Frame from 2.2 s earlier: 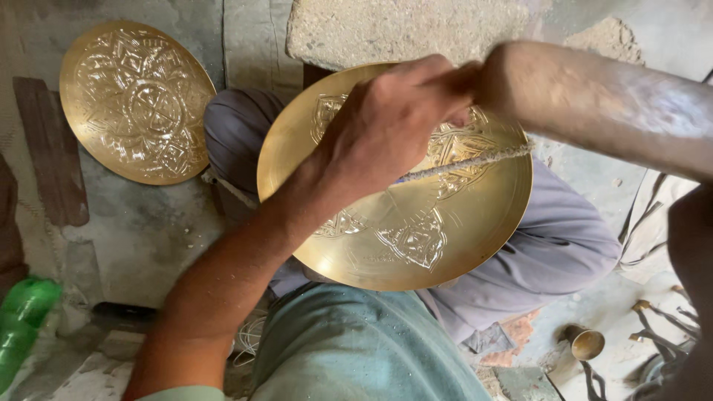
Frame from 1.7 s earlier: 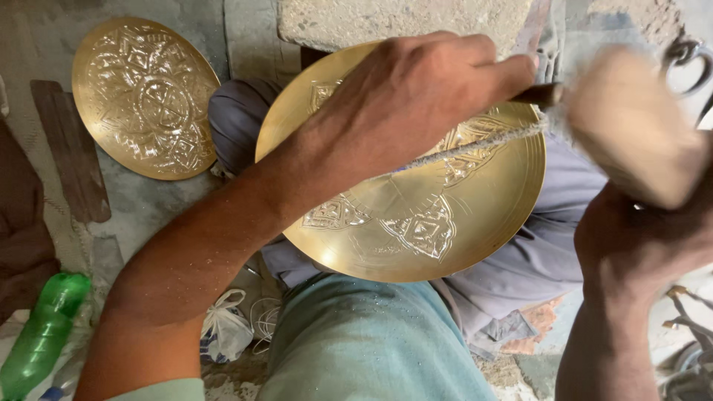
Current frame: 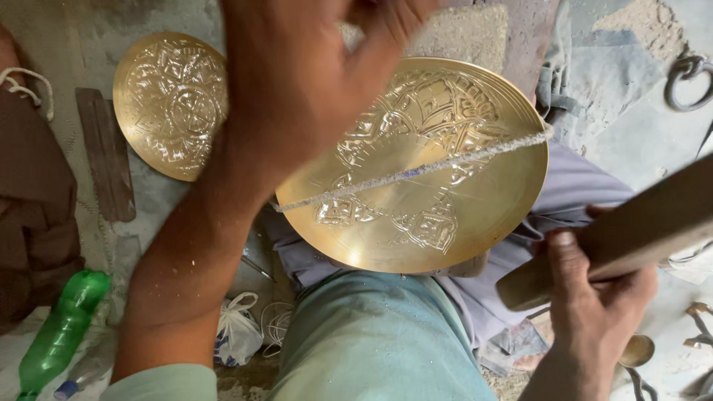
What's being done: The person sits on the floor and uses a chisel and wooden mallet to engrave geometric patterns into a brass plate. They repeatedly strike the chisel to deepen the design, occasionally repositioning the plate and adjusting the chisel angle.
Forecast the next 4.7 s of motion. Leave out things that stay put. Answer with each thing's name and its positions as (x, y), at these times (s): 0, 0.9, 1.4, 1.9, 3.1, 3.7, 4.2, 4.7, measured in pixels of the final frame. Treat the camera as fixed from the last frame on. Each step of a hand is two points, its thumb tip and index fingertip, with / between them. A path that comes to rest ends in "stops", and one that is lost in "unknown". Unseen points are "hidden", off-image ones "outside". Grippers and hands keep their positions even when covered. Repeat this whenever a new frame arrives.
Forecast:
wooden mallet bar: (624, 234) (616, 150) (624, 140) (654, 124) outside (580, 31) (685, 254) (653, 285)
metal engraving chisel: hidden (526, 102) (517, 101) (510, 87) (403, 63) (362, 90) (124, 186) hidden
right hand: (555, 234)/(591, 213) (628, 234)/(697, 195) (631, 219)/(664, 181) (655, 216)/(692, 168) (589, 52)/outside (550, 31)/outside (662, 235)/(681, 231) (595, 273)/(618, 269)

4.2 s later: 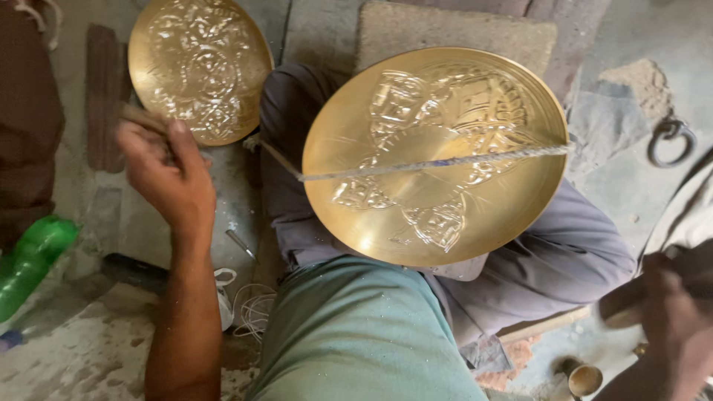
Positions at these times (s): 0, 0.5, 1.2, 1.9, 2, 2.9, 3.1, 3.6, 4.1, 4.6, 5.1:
wooden mallet bar: (657, 284) (622, 312) (600, 310) (583, 304) (593, 296) (646, 225) (635, 243) (619, 180) (643, 181) (601, 173) (614, 171)
metal engraving chisel: (239, 243) (235, 249) (312, 78) (530, 116) (535, 113) (533, 113) (529, 114) (520, 107) (519, 101) stops
left hand: (188, 121)/(174, 124) (246, 235)/(227, 243) (374, 136)/(352, 117) (510, 126)/(565, 106) (506, 121)/(563, 106) (506, 117)/(553, 105) (502, 115)/(549, 107) (508, 117)/(549, 101) (509, 114)/(555, 93) (503, 106)/(557, 91) (509, 111)/(558, 91)
right hand: (640, 265)/(656, 264) (572, 295)/(592, 294) (565, 298)/(575, 306) (553, 290)/(562, 302) (560, 285)/(568, 295) (596, 240)/(629, 221) (598, 248)/(634, 223) (606, 249)/(655, 214) (620, 248)/(689, 206) (624, 246)/(677, 213) (632, 246)/(692, 203)

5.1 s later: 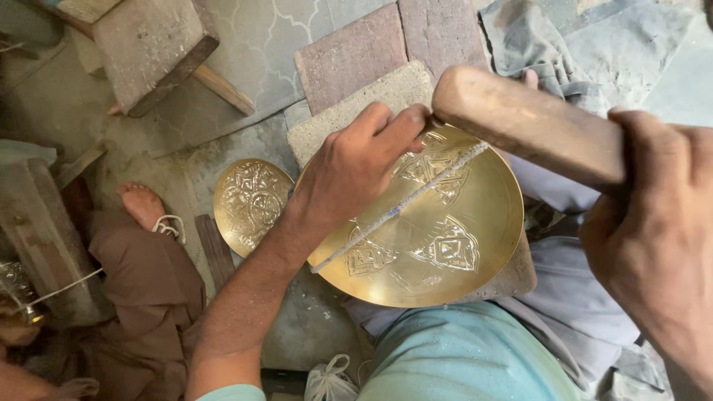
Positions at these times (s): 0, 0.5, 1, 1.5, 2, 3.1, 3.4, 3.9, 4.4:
wooden mallet bar: (540, 130) (551, 107) (679, 119) (542, 119) (623, 101) (538, 125) (536, 129) (568, 113) (545, 112)
metal engraving chisel: (428, 118) (425, 115) (421, 120) (426, 121) (419, 117) (421, 128) (412, 129) (426, 121) (425, 114)
right hand: (625, 186)/(630, 119) (616, 182)/(629, 110) (624, 184)/(619, 150) (623, 181)/(625, 121) (622, 173)/(647, 105) (614, 175)/(627, 121) (623, 181)/(618, 129) (605, 173)/(599, 139) (597, 172)/(590, 146)

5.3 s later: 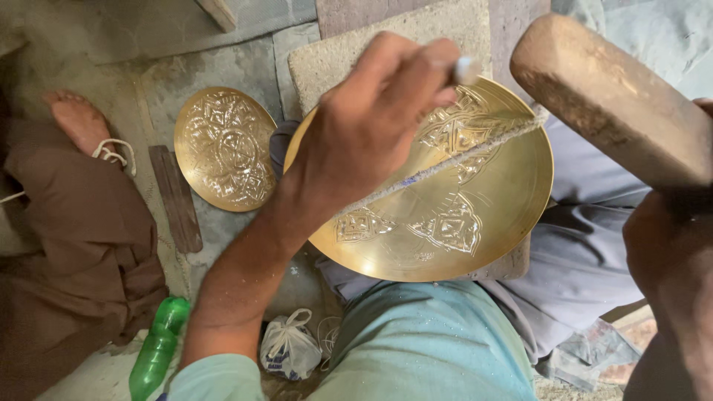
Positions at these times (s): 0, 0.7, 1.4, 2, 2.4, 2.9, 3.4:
wooden mallet bar: (618, 106) (667, 109) outside outside (692, 21) (636, 35) (636, 31)
metal engraving chisel: (459, 71) (467, 65) (473, 63) (461, 65) (472, 52) (468, 56) (460, 55)
left hand: (444, 91)/(456, 61) (437, 88)/(464, 49) (441, 90)/(464, 59) (446, 87)/(456, 56) (442, 84)/(456, 48) (438, 84)/(454, 47) (444, 77)/(448, 47)
right hand: (647, 182)/(648, 175) (676, 147)/(678, 143) (688, 131)/(681, 119) outside outside outside outside

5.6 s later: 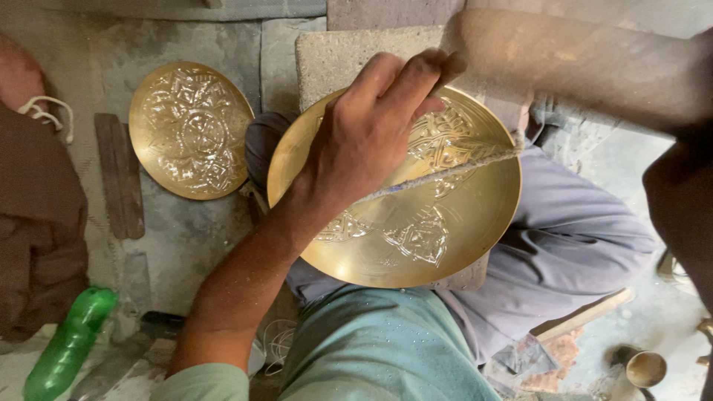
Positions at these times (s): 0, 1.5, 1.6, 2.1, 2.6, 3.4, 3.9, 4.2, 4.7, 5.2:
wooden mallet bar: (585, 69) (601, 32) (615, 21) (596, 32) (578, 43) outside (572, 17) (554, 41) (649, 190) (611, 308)
metal engraving chisel: (449, 69) (440, 71) (439, 69) (431, 60) (423, 85) (424, 58) (416, 67) (397, 82) (272, 166) (227, 262)
left hand: (439, 102)/(439, 73) (430, 91)/(433, 64) (426, 90)/(432, 60) (432, 85)/(422, 58) (431, 85)/(427, 58) (429, 82)/(416, 51) (421, 80)/(409, 45) (423, 81)/(400, 44) (302, 172)/(278, 147) (245, 266)/(226, 247)
right hand: (676, 128)/(674, 100) (677, 108)/(673, 80) (671, 106)/(667, 77) (664, 102)/(657, 74) (673, 94)/(666, 65) (684, 73)/(673, 43) (685, 70)/(673, 41) (700, 74)/(676, 40) (596, 254)/(647, 237) (569, 299)/(585, 293)

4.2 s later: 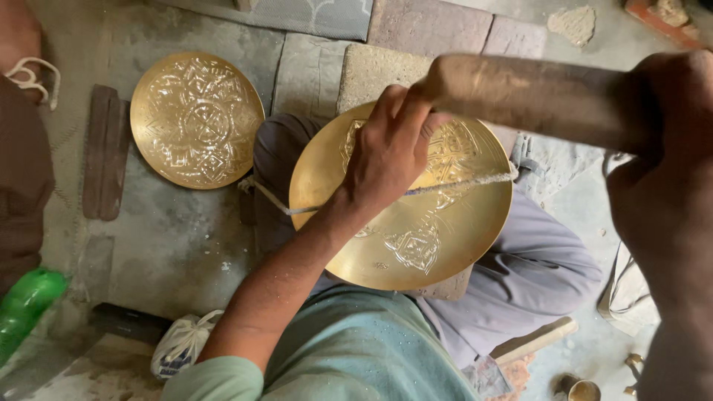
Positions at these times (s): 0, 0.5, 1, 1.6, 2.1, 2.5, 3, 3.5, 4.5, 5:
wooden mallet bar: (551, 100) (604, 228) (563, 331) (568, 312) (711, 159) (535, 84) (543, 84) outside (541, 68) (545, 67)
metal engraving chisel: (429, 109) (314, 161) (247, 244) (400, 101) (422, 93) (420, 103) (422, 97) (424, 92) (425, 100) (425, 98)
left hand: (449, 112)/(438, 80) (339, 170)/(324, 145) (265, 250)/(248, 230) (424, 124)/(405, 92) (437, 112)/(421, 82) (437, 110)/(421, 93) (437, 109)/(419, 81) (439, 111)/(424, 86) (439, 109)/(424, 96) (441, 108)/(424, 93)
right hand: (649, 141)/(636, 114) (559, 277)/(599, 267) (530, 320)/(543, 317) (531, 309)/(546, 306) (652, 231)/(712, 196) (705, 97)/(700, 17) (684, 105)/(689, 37) (649, 93)/(663, 31) (682, 84)/(684, 5) (697, 83)/(672, 4)

